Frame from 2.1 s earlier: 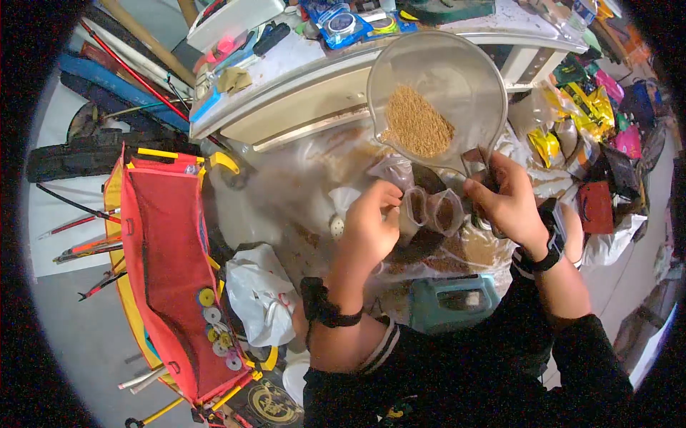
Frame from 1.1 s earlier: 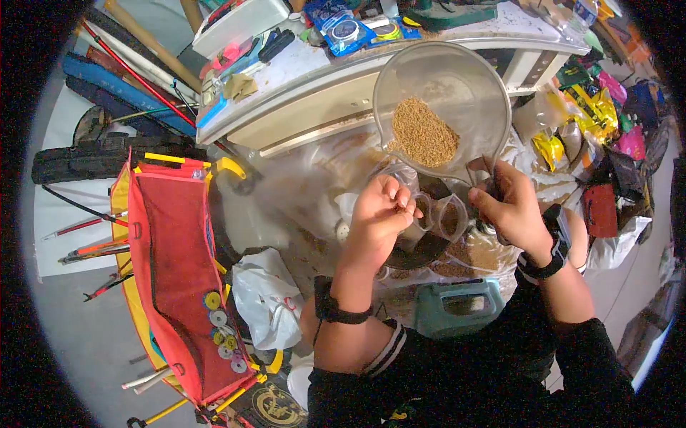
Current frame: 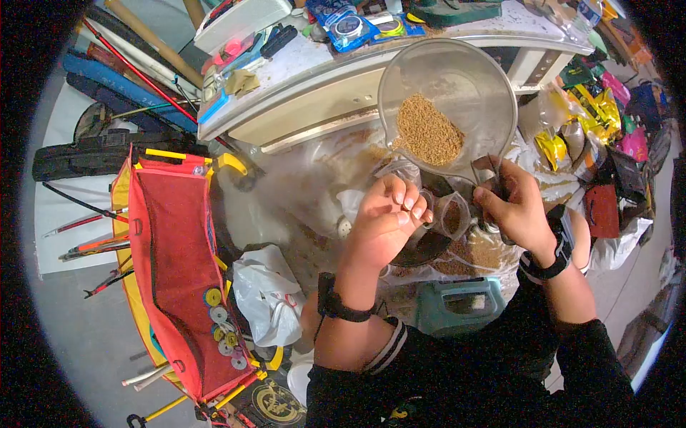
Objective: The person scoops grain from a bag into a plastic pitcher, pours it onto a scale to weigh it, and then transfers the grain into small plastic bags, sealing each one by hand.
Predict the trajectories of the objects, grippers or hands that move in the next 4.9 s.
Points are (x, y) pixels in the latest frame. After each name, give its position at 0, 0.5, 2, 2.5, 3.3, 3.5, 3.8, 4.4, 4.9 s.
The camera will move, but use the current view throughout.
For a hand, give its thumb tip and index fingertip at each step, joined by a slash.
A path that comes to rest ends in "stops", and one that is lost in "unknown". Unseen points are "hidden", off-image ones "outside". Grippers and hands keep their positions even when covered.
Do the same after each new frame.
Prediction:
clear plastic pitcher: (448, 109) (447, 108) (439, 116) (435, 117) (432, 119) (431, 119) (427, 120) (432, 117) (443, 111)
left hand: (407, 219)/(395, 197) (425, 224)/(417, 219) (448, 227)/(444, 228) (447, 229)/(444, 228) (445, 231)/(442, 229) (446, 230)/(442, 230) (446, 228)/(440, 230) (445, 235)/(438, 235) (422, 214)/(416, 211)
right hand: (479, 194)/(475, 170) (473, 201)/(474, 175) (455, 222)/(461, 179) (454, 225)/(460, 183) (453, 224)/(460, 185) (455, 226)/(460, 185) (454, 225)/(460, 183) (455, 215)/(461, 181) (462, 203)/(469, 170)

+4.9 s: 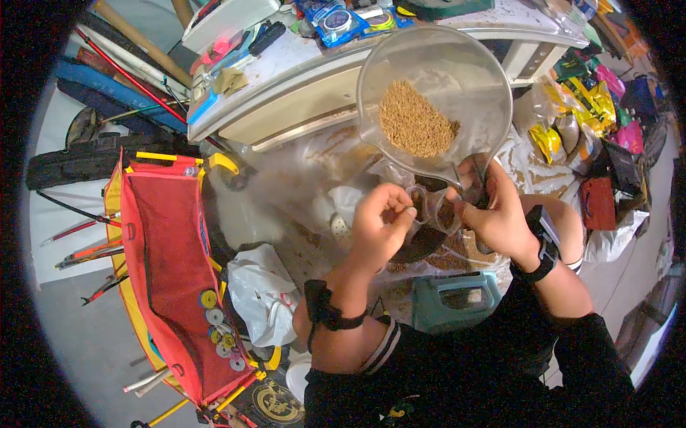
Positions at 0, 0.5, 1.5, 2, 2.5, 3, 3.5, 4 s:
clear plastic pitcher: (434, 105) (436, 103) (502, 70) (506, 70) (502, 72) (507, 74) (456, 110) (465, 129)
left hand: (415, 211)/(409, 208) (396, 196)/(394, 191) (391, 181)/(379, 161) (389, 177)/(387, 183) (389, 175)/(387, 176) (397, 179)/(394, 178) (389, 263)/(388, 256) (372, 369)/(370, 364)
right hand: (456, 199)/(463, 165) (454, 195)/(464, 170) (508, 152)/(509, 133) (513, 149)/(517, 129) (514, 158)/(513, 131) (513, 158)/(515, 140) (476, 208)/(475, 172) (488, 236)/(488, 201)

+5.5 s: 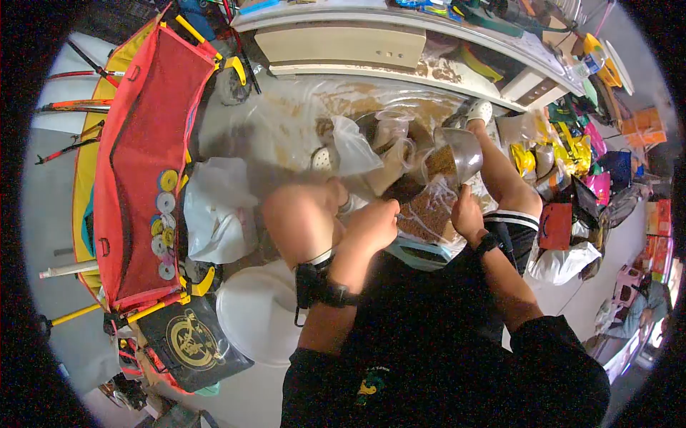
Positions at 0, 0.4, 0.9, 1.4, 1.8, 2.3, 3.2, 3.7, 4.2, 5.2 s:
clear plastic pitcher: (453, 157) (448, 158) (462, 152) (455, 164) (467, 140) (538, 123) (471, 28) (472, 28) (479, 34) (475, 42)
empty translucent plastic bag: (354, 148) (354, 148) (354, 148) (354, 148) (354, 148) (354, 148) (354, 148) (357, 135) (402, 120) (373, 62)
left hand: (394, 218)/(393, 212) (397, 219)/(395, 213) (396, 220)/(395, 214) (401, 223)/(400, 216) (401, 225)/(401, 219) (407, 226)/(409, 219) (360, 181)/(365, 153) (358, 145)/(360, 135) (391, 122)/(399, 105) (406, 154)/(395, 154)
right hand: (458, 204)/(463, 190) (458, 208)/(461, 190) (452, 200)/(460, 185) (450, 204)/(456, 190) (463, 189)/(464, 177) (535, 167)/(534, 165) (494, 80)/(485, 76) (494, 75)/(488, 71) (487, 84)/(484, 80) (487, 88)/(483, 86)

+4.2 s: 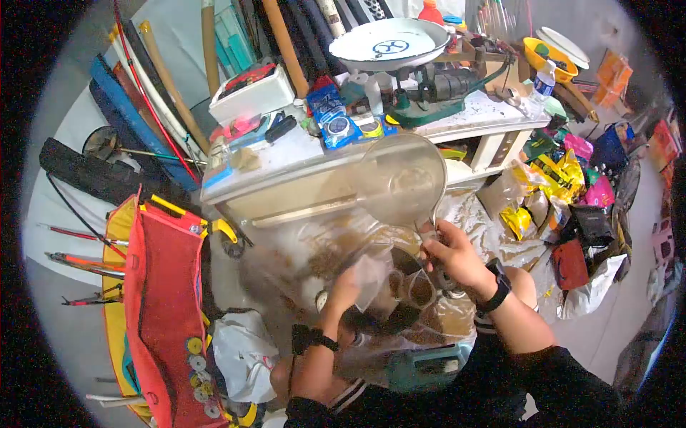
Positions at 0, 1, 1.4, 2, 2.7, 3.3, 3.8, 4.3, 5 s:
clear plastic pitcher: (402, 180) (401, 193) (408, 185) (404, 190) (385, 201) (357, 228) (368, 210) (359, 191) (336, 185)
clear zip bag of pale grain: (390, 294) (392, 287) (384, 297) (384, 324) (383, 290) (388, 297) (401, 304) (411, 287) (432, 310)
empty translucent plastic bag: (370, 276) (318, 240) stops
left hand: (359, 283)/(363, 262) (392, 289)/(383, 289) (376, 297)/(372, 297) (363, 324)/(362, 324) (355, 296)/(351, 301) (366, 299)/(365, 305) (368, 302)/(365, 307) (347, 281)/(362, 272) (387, 293)/(417, 290)
right hand: (425, 241)/(422, 233) (425, 247)/(423, 241) (432, 241)/(429, 234) (420, 256)/(423, 238) (401, 280)/(408, 245) (398, 290)/(400, 262) (400, 282)/(395, 260) (432, 270)/(404, 237) (425, 265)/(397, 235)

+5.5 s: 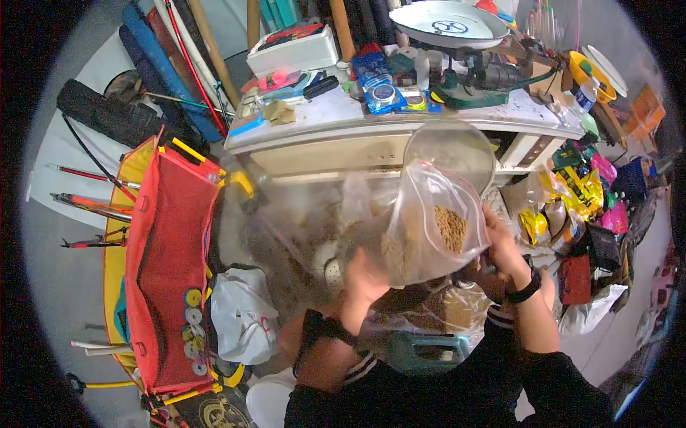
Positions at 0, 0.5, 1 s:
clear plastic pitcher: (450, 163) (431, 186) (426, 195)
clear zip bag of pale grain: (427, 228) (391, 219) (383, 221)
left hand: (354, 242)/(384, 231) (341, 239)/(352, 226) (340, 239)/(342, 221)
right hand: (473, 222)/(467, 217) (457, 253)/(455, 245) (452, 264)/(449, 255)

